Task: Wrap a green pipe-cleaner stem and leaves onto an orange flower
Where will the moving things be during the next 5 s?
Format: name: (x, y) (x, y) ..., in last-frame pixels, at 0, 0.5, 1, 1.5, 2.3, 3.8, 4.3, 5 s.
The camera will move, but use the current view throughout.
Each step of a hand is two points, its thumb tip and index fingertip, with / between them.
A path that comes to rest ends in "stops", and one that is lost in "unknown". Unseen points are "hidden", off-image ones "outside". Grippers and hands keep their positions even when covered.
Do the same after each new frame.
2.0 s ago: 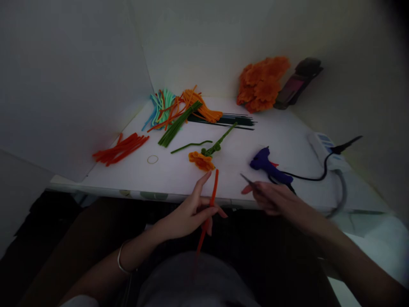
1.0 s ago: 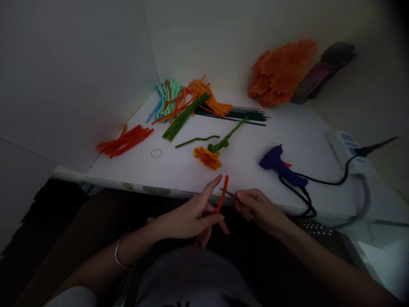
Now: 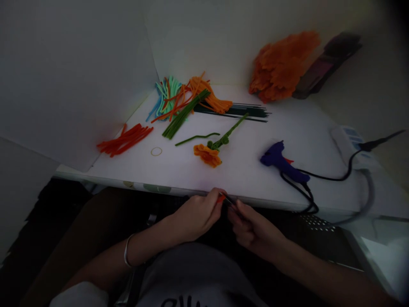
pink thread snips: (233, 206) (232, 206) (235, 210) (234, 224) (233, 213) (232, 209) (234, 219) (267, 197)
long red-orange pipe cleaner: (220, 200) (224, 203) (200, 203) (220, 220) (219, 207) (221, 205) (220, 218) (206, 191)
left hand: (221, 203)/(225, 201) (218, 206)/(219, 210) (212, 206)/(214, 208) (211, 215)/(211, 219) (214, 210)/(217, 216) (217, 201)/(209, 207) (217, 210)/(205, 214) (206, 191)/(198, 197)
right hand: (237, 201)/(241, 224) (236, 200)/(239, 226) (238, 209)/(243, 235) (236, 220)/(242, 245) (238, 209)/(241, 236) (234, 203)/(239, 230) (235, 216)/(242, 244) (269, 190)/(268, 218)

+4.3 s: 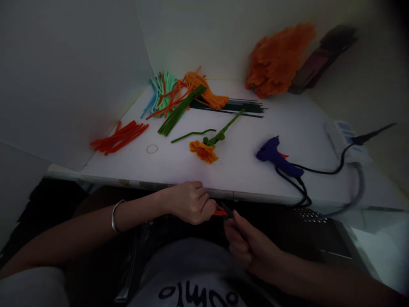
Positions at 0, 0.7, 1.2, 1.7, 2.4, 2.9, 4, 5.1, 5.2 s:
pink thread snips: (229, 214) (262, 192) (225, 181) (239, 155) (237, 164) (237, 163) (235, 158) (227, 180) (227, 181)
long red-orange pipe cleaner: (217, 213) (203, 188) (186, 213) (162, 141) (170, 151) stops
short red-orange pipe cleaner piece: hidden hidden hidden (228, 163) (223, 175) (224, 175) (219, 174) (217, 180) (217, 180)
left hand: (213, 206)/(201, 210) (201, 188)/(194, 193) (210, 191)/(206, 210) (158, 106)/(165, 121) (224, 184)/(223, 187) (220, 178)/(224, 181) (221, 175)/(219, 181) (220, 181)/(220, 187) (220, 181)/(220, 188)
right hand: (231, 211)/(237, 238) (264, 185)/(263, 212) (210, 189)/(212, 189) (230, 160)/(231, 164) (226, 170)/(226, 174) (226, 169)/(227, 174) (237, 163)/(235, 154) (225, 188)/(230, 196) (224, 188)/(231, 197)

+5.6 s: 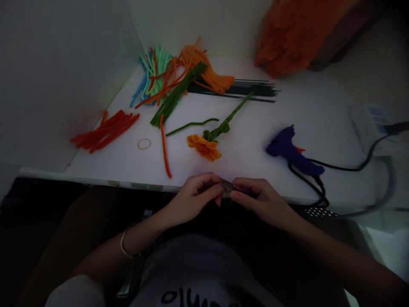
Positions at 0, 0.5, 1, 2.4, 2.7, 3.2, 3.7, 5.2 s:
pink thread snips: (232, 188) (236, 185) (245, 190) (255, 171) stops
short red-orange pipe cleaner piece: (222, 187) (231, 188) (237, 188) (234, 189) (238, 191) (239, 193) (237, 213) (233, 201)
left hand: (224, 186)/(225, 194) (234, 187)/(234, 206) (240, 190)/(237, 206) (234, 185)/(239, 205) (240, 195)/(244, 214) (238, 196)/(235, 215) (230, 212)/(224, 222) (235, 201)/(229, 227)
right hand: (228, 194)/(233, 203) (236, 189)/(235, 202) (248, 196)/(253, 211) (244, 192)/(238, 188) (245, 192)/(239, 191) (247, 192)/(243, 195) (240, 214)/(239, 216) (235, 203)/(236, 202)

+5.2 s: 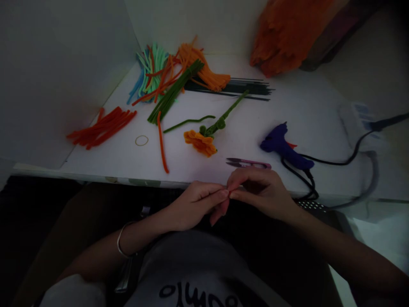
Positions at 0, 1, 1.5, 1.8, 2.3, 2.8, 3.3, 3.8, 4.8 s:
short red-orange pipe cleaner piece: (228, 192) (230, 192) (230, 192) (229, 188) (228, 187) (227, 192) (225, 188) (222, 198) (223, 202)
left hand: (230, 191)/(224, 216) (229, 190)/(219, 214) (231, 190)/(227, 214) (228, 190)/(236, 209) (229, 191)/(225, 210) (228, 197)/(233, 215) (230, 195)/(229, 216) (222, 208)/(216, 228) (226, 210)/(223, 202)
right hand: (229, 194)/(230, 193) (235, 196)/(230, 194) (235, 192)/(234, 194) (233, 189)/(231, 189) (235, 186)/(232, 188) (237, 193)/(236, 197) (237, 189)/(230, 189) (228, 206)/(227, 203) (228, 206)/(229, 207)

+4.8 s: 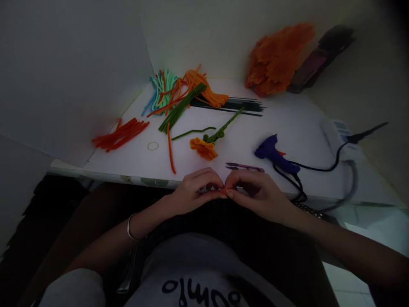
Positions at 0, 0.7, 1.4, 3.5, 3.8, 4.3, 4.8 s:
blue hot glue gun: (273, 153) (273, 153) (273, 153) (262, 175) (253, 170) stops
orange flower with green stem: (204, 148) (204, 148) (204, 148) (240, 131) stops
left hand: (225, 196)/(222, 192) (221, 191)/(221, 192) (224, 192)/(221, 202) (231, 134)/(227, 138) stops
right hand: (227, 193)/(227, 195) (226, 190)/(223, 193) (230, 196)/(226, 195) (262, 197)/(262, 181) (255, 191)/(256, 178) (255, 191)/(258, 179) (257, 192)/(259, 179)

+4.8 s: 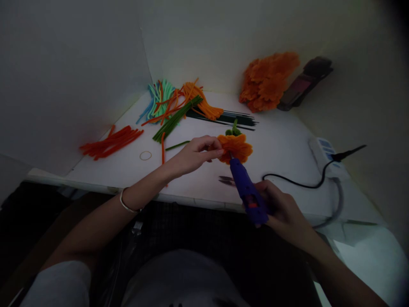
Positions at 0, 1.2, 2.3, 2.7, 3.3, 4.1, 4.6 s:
blue hot glue gun: (247, 189) (299, 156) hidden hidden hidden (269, 158) (269, 158)
orange flower with green stem: (235, 148) (234, 152) (229, 152) (228, 152) (225, 152) (244, 139) (248, 142)
left hand: (225, 153)/(221, 157) (222, 154)/(220, 157) (219, 157)/(219, 158) (219, 155)/(216, 157) (223, 156)/(214, 139) (240, 147)/(232, 133) (243, 150)/(239, 139)
right hand: (249, 212)/(252, 199) (283, 177)/(296, 159) (239, 154)/(241, 147) (238, 153)/(240, 147) (237, 152)/(238, 146) (252, 146)/(261, 131) (247, 149)/(260, 133)

